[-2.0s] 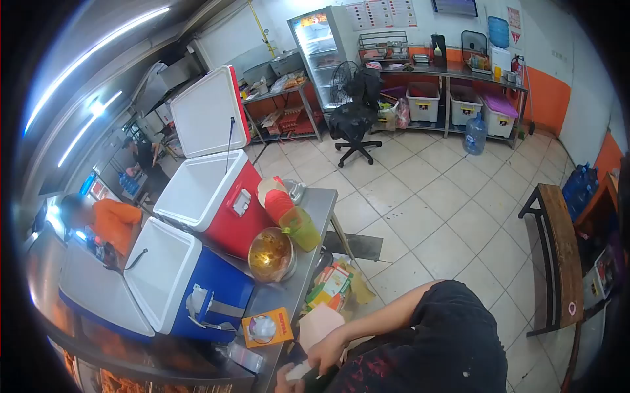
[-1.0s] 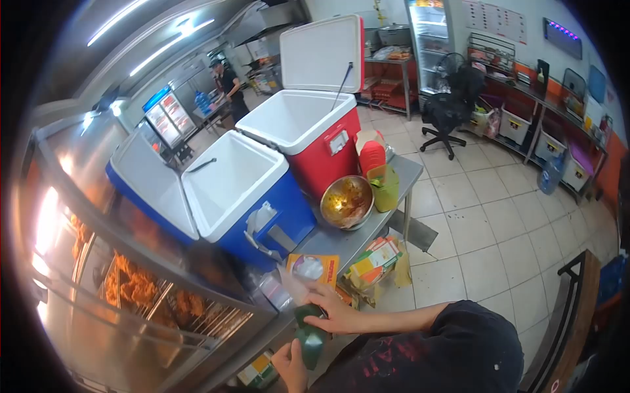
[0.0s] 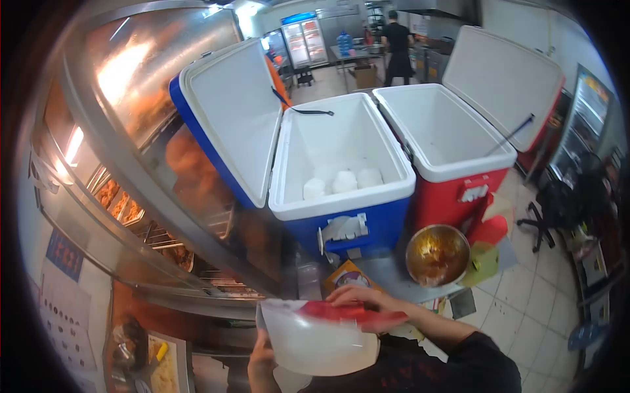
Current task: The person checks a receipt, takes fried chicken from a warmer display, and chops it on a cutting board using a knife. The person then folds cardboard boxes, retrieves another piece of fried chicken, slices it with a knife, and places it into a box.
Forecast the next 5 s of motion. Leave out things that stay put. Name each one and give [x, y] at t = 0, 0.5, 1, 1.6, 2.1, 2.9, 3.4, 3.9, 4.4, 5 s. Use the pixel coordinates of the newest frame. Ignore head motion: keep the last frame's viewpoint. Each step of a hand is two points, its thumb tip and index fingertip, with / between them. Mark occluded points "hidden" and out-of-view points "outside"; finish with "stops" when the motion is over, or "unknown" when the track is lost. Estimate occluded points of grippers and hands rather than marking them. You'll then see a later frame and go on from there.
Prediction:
white takeaway box with red and green outside: [321, 336] [272, 332] [232, 367] [307, 288] [287, 351] [277, 384] outside outside outside hidden
wrapped white rice ball: hidden hidden [300, 171] [363, 287] [329, 340] outside outside outside hidden hidden
left hand: [270, 350]/[264, 313] [263, 365]/[258, 354] [247, 389]/[247, 377] [315, 298]/[321, 288] [287, 365]/[293, 357] outside/[258, 391] outside outside unknown
right hand: [361, 334]/[333, 306] [301, 165]/[299, 146] [308, 154]/[301, 147] [366, 279]/[364, 274] [317, 282]/[307, 271] [272, 392]/[271, 384] outside outside unknown

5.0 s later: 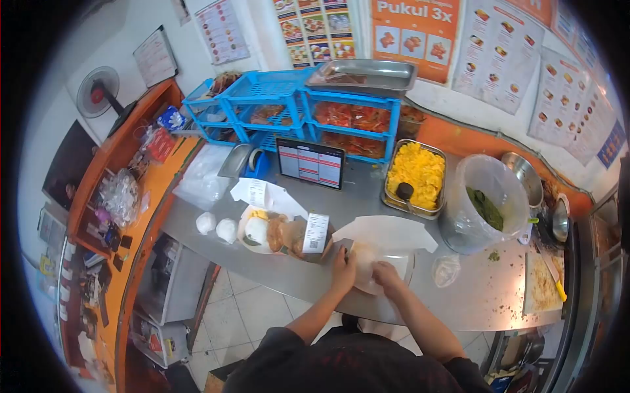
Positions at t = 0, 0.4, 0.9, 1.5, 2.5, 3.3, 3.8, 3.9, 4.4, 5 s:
white takeaway box with red and green outside: [384, 255] [397, 259] stops
brown foldable cardboard box: hidden hidden [512, 354] [512, 354] [512, 354] [511, 349] [512, 349] [513, 349] [514, 349] [515, 366]
left hand: [353, 255]/[346, 248] [423, 356]/[434, 334] outside outside outside outside outside outside [491, 375]/[492, 373] [498, 376]/[497, 374]
right hand: [370, 265]/[375, 265] [459, 335]/[442, 324] outside outside outside [499, 360]/[503, 357] [508, 358]/[508, 358] [508, 358]/[509, 357] [512, 359]/[514, 358] [500, 392]/[504, 380]

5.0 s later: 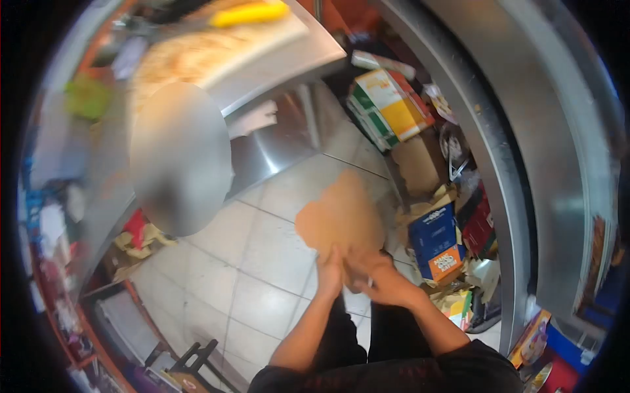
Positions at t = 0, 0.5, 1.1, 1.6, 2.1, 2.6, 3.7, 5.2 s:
brown foldable cardboard box: [342, 221] outside hidden hidden hidden outside hidden [360, 233]
left hand: [339, 246]/[343, 239] outside unknown
right hand: [360, 287]/[351, 256] outside unknown

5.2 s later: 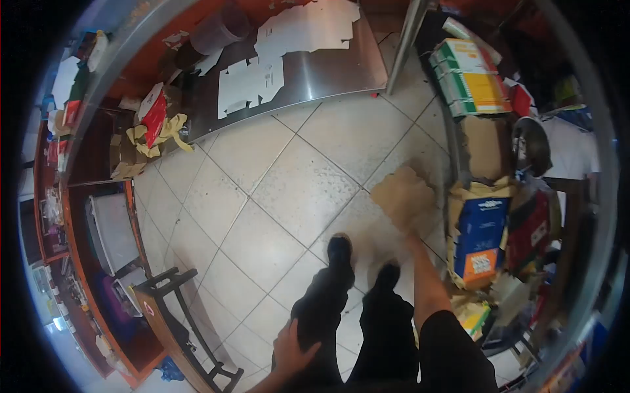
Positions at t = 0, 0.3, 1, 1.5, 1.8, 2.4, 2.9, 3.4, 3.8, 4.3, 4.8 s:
brown foldable cardboard box: [404, 196] [403, 196] [214, 384] hidden hidden hidden hidden hidden hidden hidden hidden
left hand: [320, 345]/[294, 321] [315, 328]/[285, 307] [224, 390]/[190, 348] unknown
right hand: [396, 236]/[405, 226] [408, 173]/[415, 163] outside unknown

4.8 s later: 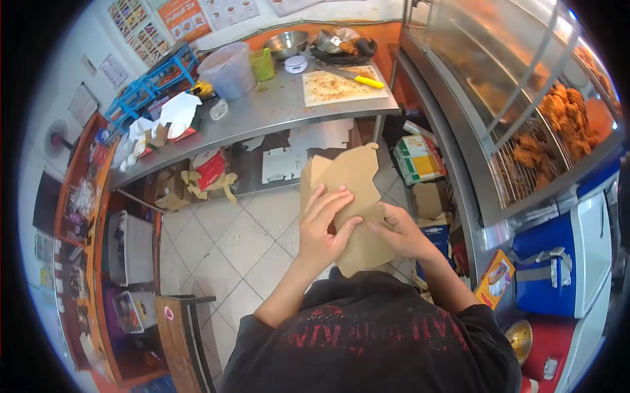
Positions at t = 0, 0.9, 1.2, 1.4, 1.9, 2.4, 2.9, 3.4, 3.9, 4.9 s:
brown foldable cardboard box: [346, 208] [280, 176] [253, 139] [250, 105] [226, 94] [218, 95] [221, 78] [234, 77] [236, 83] [232, 95]
left hand: [359, 220]/[350, 202] [274, 172]/[276, 170] [263, 141]/[273, 138] [249, 101]/[252, 99] [225, 88]/[235, 89] [218, 84]/[227, 80] [223, 81]/[230, 80] [231, 81]/[241, 78] [230, 79]/[244, 82] [234, 90]/[245, 92]
right hand: [368, 225]/[358, 216] [287, 161]/[286, 157] [275, 123]/[266, 118] [266, 98]/[257, 88] [243, 78]/[234, 74] [234, 83]/[238, 81] [224, 92]/[223, 86] [239, 86]/[243, 84] [254, 88]/[250, 81] [241, 90]/[245, 88]

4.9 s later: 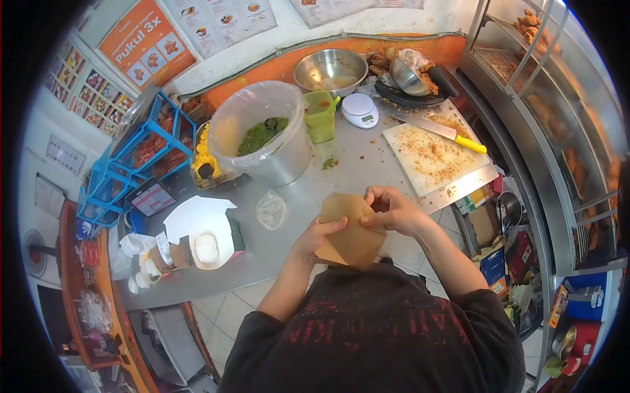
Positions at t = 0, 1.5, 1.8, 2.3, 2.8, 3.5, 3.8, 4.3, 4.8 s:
brown foldable cardboard box: [349, 231] [262, 252] [264, 253] [255, 246] [239, 260] [261, 228] stops
clear plastic glove: [271, 209] [271, 209] [271, 209] [271, 209] [268, 211] [344, 208] [411, 219] [518, 250] [572, 257]
left hand: [343, 216]/[354, 207] [275, 270]/[278, 262] [264, 275]/[266, 273] [268, 277]/[245, 241] [264, 277]/[228, 255] [318, 210]/[314, 194] [381, 204]/[388, 207] [521, 254]/[522, 261] [540, 261]/[539, 263]
right hand: [364, 218]/[367, 211] [283, 215]/[288, 215] [277, 260]/[269, 227] [275, 255]/[278, 233] [266, 227]/[267, 220] [342, 196]/[341, 195] [444, 206]/[448, 202] [542, 271]/[547, 246] [591, 274]/[584, 241]

